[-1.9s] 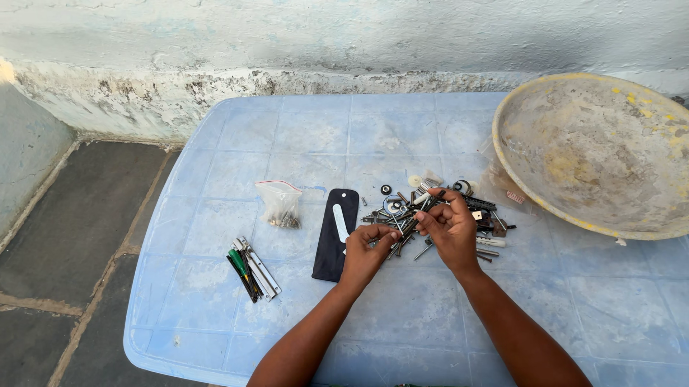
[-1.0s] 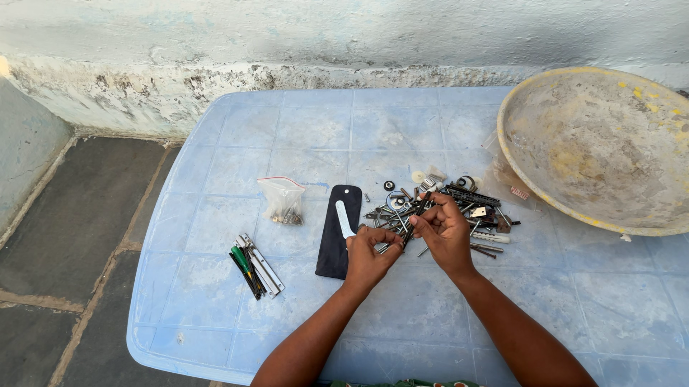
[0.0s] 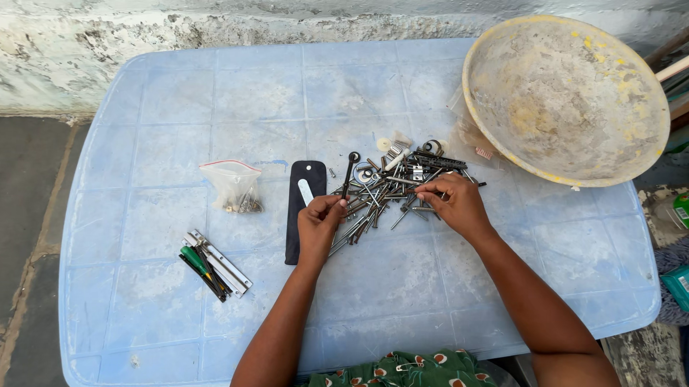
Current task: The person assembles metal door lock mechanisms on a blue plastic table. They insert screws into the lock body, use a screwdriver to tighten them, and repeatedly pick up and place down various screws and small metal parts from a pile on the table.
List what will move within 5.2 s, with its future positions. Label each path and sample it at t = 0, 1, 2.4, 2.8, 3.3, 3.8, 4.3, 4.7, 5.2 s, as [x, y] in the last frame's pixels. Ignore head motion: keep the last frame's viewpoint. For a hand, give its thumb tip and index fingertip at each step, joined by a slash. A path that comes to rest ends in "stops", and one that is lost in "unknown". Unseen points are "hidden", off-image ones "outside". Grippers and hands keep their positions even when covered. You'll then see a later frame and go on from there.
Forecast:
green and yellow screwdriver: [198, 264] [198, 264] [206, 257] [216, 198] [384, 183] [392, 206] [379, 209] [381, 207] [384, 204]
long black metal lock strip: [347, 183] [288, 171] [306, 159] [309, 166] [313, 175] [320, 183] [328, 187] stops
left hand: [343, 201]/[346, 197] [305, 191]/[305, 188] [314, 177]/[313, 175] [321, 184]/[320, 184] [330, 187]/[330, 185] [331, 189]/[330, 188] [334, 191]/[332, 190] stops
right hand: [420, 194]/[420, 189] [362, 217]/[361, 210] [178, 244]/[174, 232] [230, 177]/[232, 169] [397, 179]/[399, 174] [369, 205]/[375, 202] [362, 204]/[362, 200] [365, 203]/[362, 200] [368, 203]/[364, 201]

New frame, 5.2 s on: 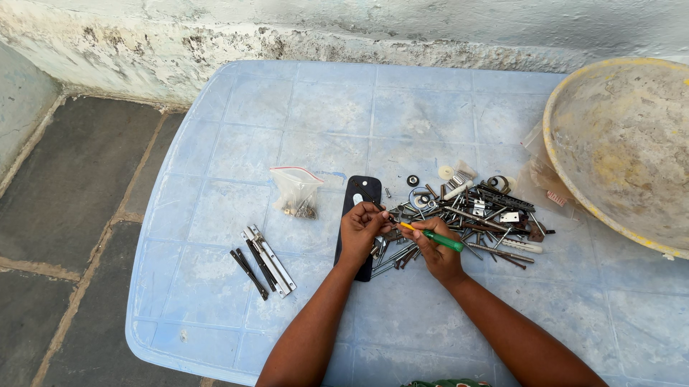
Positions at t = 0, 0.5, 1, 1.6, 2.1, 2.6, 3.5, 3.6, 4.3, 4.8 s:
green and yellow screwdriver: [433, 235] [435, 236] [437, 234] [442, 236] [422, 251] [419, 251] [431, 244] stops
right hand: [417, 232]/[413, 228] [420, 232]/[416, 230] [420, 229]/[417, 230] [422, 231]/[421, 232] [405, 239]/[405, 233] [401, 241]/[403, 237] [412, 233]/[413, 229] stops

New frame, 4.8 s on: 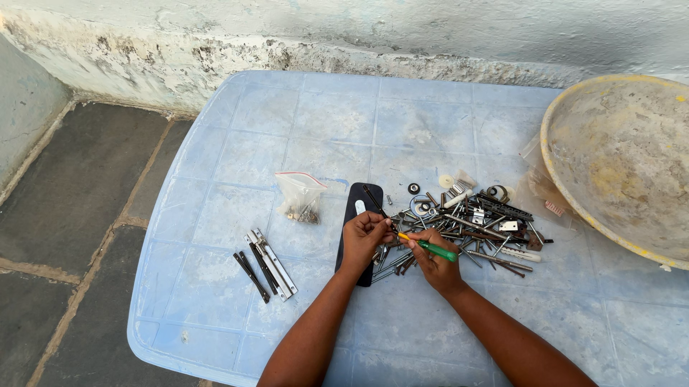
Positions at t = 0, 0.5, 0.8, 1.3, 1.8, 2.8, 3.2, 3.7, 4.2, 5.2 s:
long black metal lock strip: [378, 207] [378, 208] [377, 207] [378, 207] [378, 208] [379, 208] [390, 207] [396, 210] stops
left hand: [388, 220]/[388, 223] [386, 220]/[387, 222] [387, 219]/[387, 222] [386, 220]/[386, 222] [386, 219]/[387, 221] [388, 221]/[388, 222] [394, 226]/[396, 220] [400, 231]/[399, 218] stops

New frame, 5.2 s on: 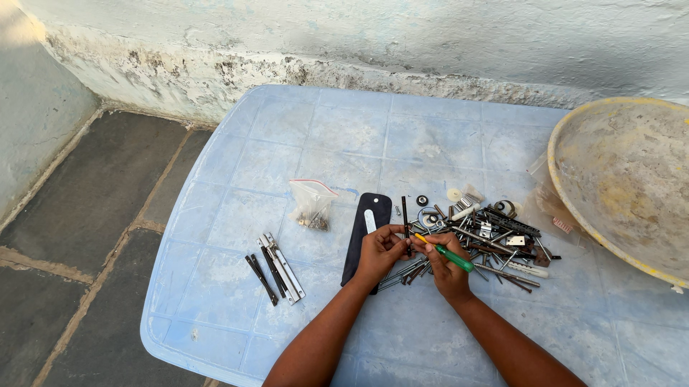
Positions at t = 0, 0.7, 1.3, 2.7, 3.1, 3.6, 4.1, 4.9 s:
green and yellow screwdriver: [446, 253] [446, 251] [452, 244] [428, 228] [426, 241] stops
long black metal lock strip: [406, 220] [407, 222] [416, 224] [252, 265] [253, 263] hidden hidden [260, 273]
left hand: [408, 240]/[409, 231] [408, 241]/[410, 231] [412, 251]/[413, 238] [259, 285]/[253, 281] [263, 281]/[250, 275] [316, 262]/[310, 252] [408, 280]/[405, 274] [373, 263]/[365, 250]
right hand: [429, 246]/[427, 242] [430, 245]/[427, 238] [437, 239]/[436, 229] [420, 245]/[416, 238] [421, 246]/[418, 240] [525, 242]/[532, 240] [565, 286]/[581, 288] [456, 267]/[462, 263]

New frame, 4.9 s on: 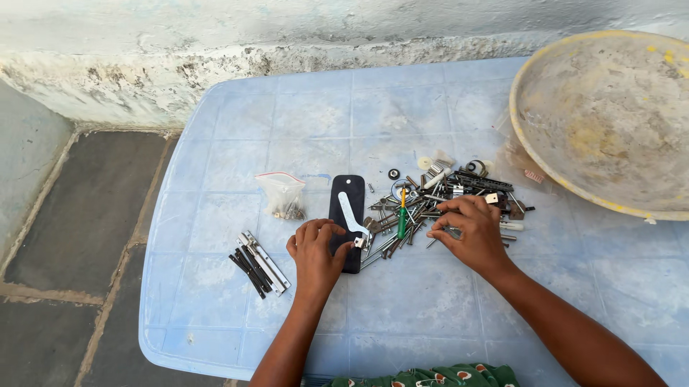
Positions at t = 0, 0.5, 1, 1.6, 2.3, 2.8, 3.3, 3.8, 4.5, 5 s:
long black metal lock strip: hidden hidden hidden hidden [491, 199] [370, 251] [266, 278] [254, 273] [246, 273] [246, 273]
left hand: [350, 247]/[340, 235] [373, 254]/[370, 243] [367, 248]/[365, 240] [368, 248]/[368, 241] [367, 251]/[368, 246] [368, 267]/[361, 251] [272, 293]/[269, 291] [252, 282]/[254, 286] [346, 246]/[331, 226] [352, 257]/[337, 235]
right hand: [432, 236]/[437, 231] [451, 204]/[448, 197] [475, 192]/[470, 186] [463, 200]/[465, 191] [488, 204]/[489, 196] [387, 257]/[379, 232] [305, 278]/[293, 253] [378, 273]/[369, 262] [572, 201]/[574, 193] [463, 228]/[463, 221]

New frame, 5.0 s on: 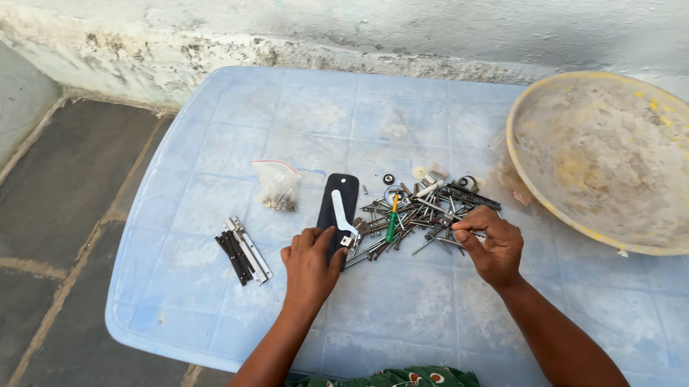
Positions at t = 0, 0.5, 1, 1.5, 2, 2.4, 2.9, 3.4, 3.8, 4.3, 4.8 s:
short black metal pin: hidden hidden hidden [412, 184] [335, 221] [273, 239] [291, 237] [292, 242] stops
left hand: [343, 251]/[331, 228] [361, 236]/[352, 207] [363, 227]/[358, 202] [366, 225]/[365, 209] [342, 231]/[340, 218] [279, 247]/[271, 235] [297, 239]/[288, 231] [336, 237]/[329, 226] [364, 236]/[358, 225] [395, 231]/[392, 217] [390, 228]/[385, 216]
right hand: [456, 234]/[456, 228] [432, 189]/[430, 183] [420, 207]/[416, 199] [418, 187]/[417, 183] [349, 220]/[347, 213] [348, 232]/[345, 228] [374, 247]/[374, 243] [409, 241]/[408, 238] [437, 221]/[436, 217] [458, 189]/[458, 184] [457, 181]/[460, 178]

